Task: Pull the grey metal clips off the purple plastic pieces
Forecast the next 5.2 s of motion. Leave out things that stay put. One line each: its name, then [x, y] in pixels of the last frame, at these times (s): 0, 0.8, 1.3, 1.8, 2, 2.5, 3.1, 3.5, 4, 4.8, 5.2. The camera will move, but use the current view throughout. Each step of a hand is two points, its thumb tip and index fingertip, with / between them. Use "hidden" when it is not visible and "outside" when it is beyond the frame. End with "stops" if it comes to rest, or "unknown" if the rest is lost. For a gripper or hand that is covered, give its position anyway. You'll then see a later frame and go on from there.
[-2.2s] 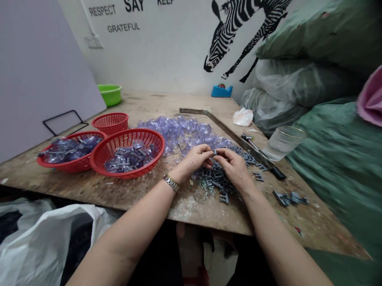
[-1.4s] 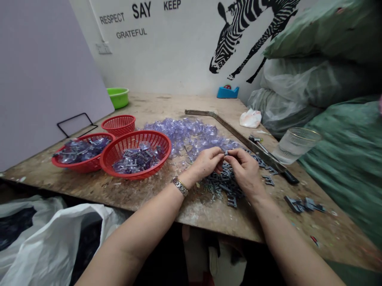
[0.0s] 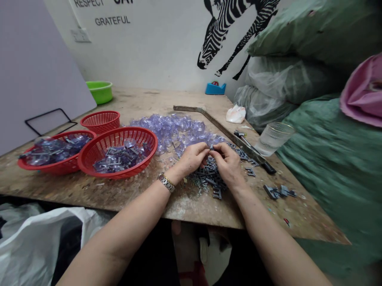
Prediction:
purple plastic piece with grey clip: [211, 149] [211, 147] [211, 148] [211, 149] [211, 149] [183, 120] hidden hidden hidden hidden hidden
translucent purple plastic piece: hidden hidden hidden hidden hidden hidden hidden hidden [203, 142] [207, 152] [209, 152]
left hand: [210, 151]/[206, 157] [210, 149]/[208, 154] [209, 150]/[208, 154] [209, 150]/[207, 155] [209, 150]/[208, 155] [183, 123]/[183, 127] [133, 124]/[137, 129] [202, 146]/[200, 145] [202, 146]/[202, 150] [208, 148]/[203, 148] [214, 155]/[209, 156]
right hand: [212, 150]/[211, 152] [212, 150]/[213, 146] [209, 151]/[215, 149] [211, 151]/[214, 154] [212, 151]/[213, 153] [219, 146]/[219, 141] [219, 147]/[216, 146] [219, 148]/[215, 149] [217, 149]/[214, 148] [210, 153]/[210, 154] [213, 150]/[215, 153]

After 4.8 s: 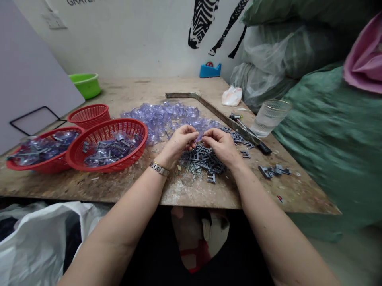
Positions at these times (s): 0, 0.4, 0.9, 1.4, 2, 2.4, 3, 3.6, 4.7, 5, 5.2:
grey metal clip: hidden hidden hidden hidden hidden [207, 143] [208, 135] [204, 133] stops
left hand: [200, 133]/[195, 134] [206, 140]/[202, 141] [195, 134]/[194, 137] [195, 135]/[193, 138] [197, 137]/[195, 139] [196, 136]/[195, 139] [197, 136]/[195, 138] [199, 135]/[195, 136] [200, 129]/[199, 135] [206, 137]/[199, 137] [205, 137]/[199, 138]
right hand: [202, 138]/[203, 140] [205, 135]/[208, 138] [202, 144]/[205, 146] [210, 142]/[208, 145] [211, 141]/[208, 143] [208, 146]/[205, 147] [209, 136]/[210, 136] stops

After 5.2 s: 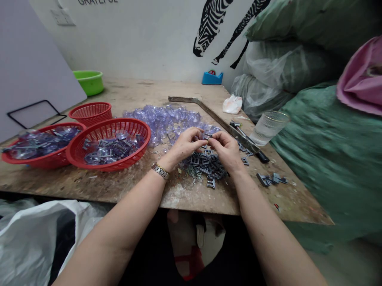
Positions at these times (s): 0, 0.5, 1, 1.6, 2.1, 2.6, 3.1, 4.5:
left hand: [207, 142]/[201, 142] [203, 133]/[200, 139] [199, 134]/[200, 139] [202, 135]/[201, 142] [203, 137]/[201, 143] [204, 140]/[199, 147] [204, 139]/[201, 146] [207, 142]/[204, 146]

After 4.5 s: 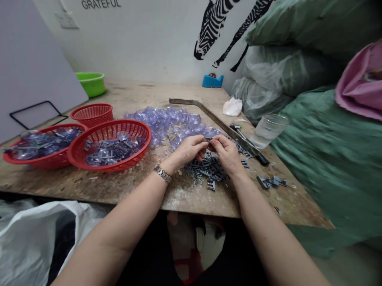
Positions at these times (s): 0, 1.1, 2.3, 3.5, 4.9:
translucent purple plastic piece: [206, 142] [207, 141] [189, 121] hidden hidden
grey metal clip: [209, 140] [210, 140] [193, 118] hidden hidden
left hand: [208, 144]/[205, 148] [205, 144]/[202, 147] [193, 119]/[193, 125] [191, 124]/[192, 127] [190, 132]/[191, 135]
right hand: [209, 141]/[210, 145] [206, 143]/[212, 138] [215, 136]/[218, 132] [200, 158]/[200, 158] [190, 158]/[191, 161]

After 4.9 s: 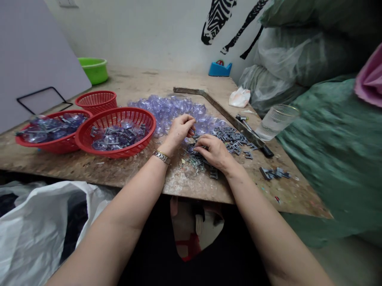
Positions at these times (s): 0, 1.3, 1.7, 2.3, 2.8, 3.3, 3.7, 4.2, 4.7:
translucent purple plastic piece: [193, 126] [204, 132] [207, 132] [200, 132] [195, 130] [196, 130] [197, 131] [202, 134] [205, 137]
grey metal clip: hidden hidden hidden hidden hidden [202, 141] [211, 134] stops
left hand: [194, 121]/[195, 124] [204, 134]/[204, 130] [210, 134]/[207, 137] [201, 131]/[199, 131] [196, 126]/[195, 128] [197, 127]/[196, 129] [199, 128]/[197, 129] [205, 134]/[203, 135] [209, 137]/[206, 138]
right hand: [194, 148]/[195, 150] [206, 136]/[206, 132] [209, 134]/[211, 138] [204, 139]/[206, 139] [199, 150]/[199, 150] [205, 143]/[200, 144] [210, 137]/[207, 132] [212, 134]/[211, 133] [210, 134]/[210, 133]

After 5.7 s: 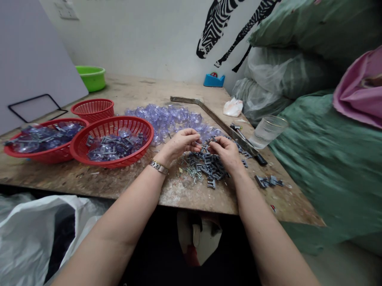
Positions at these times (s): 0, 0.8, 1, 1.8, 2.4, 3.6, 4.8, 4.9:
left hand: [202, 136]/[198, 138] [204, 140]/[200, 142] [205, 140]/[201, 142] [205, 137]/[200, 140] [207, 138]/[201, 142] [205, 140]/[200, 144] [208, 139]/[204, 144] [208, 139]/[204, 144]

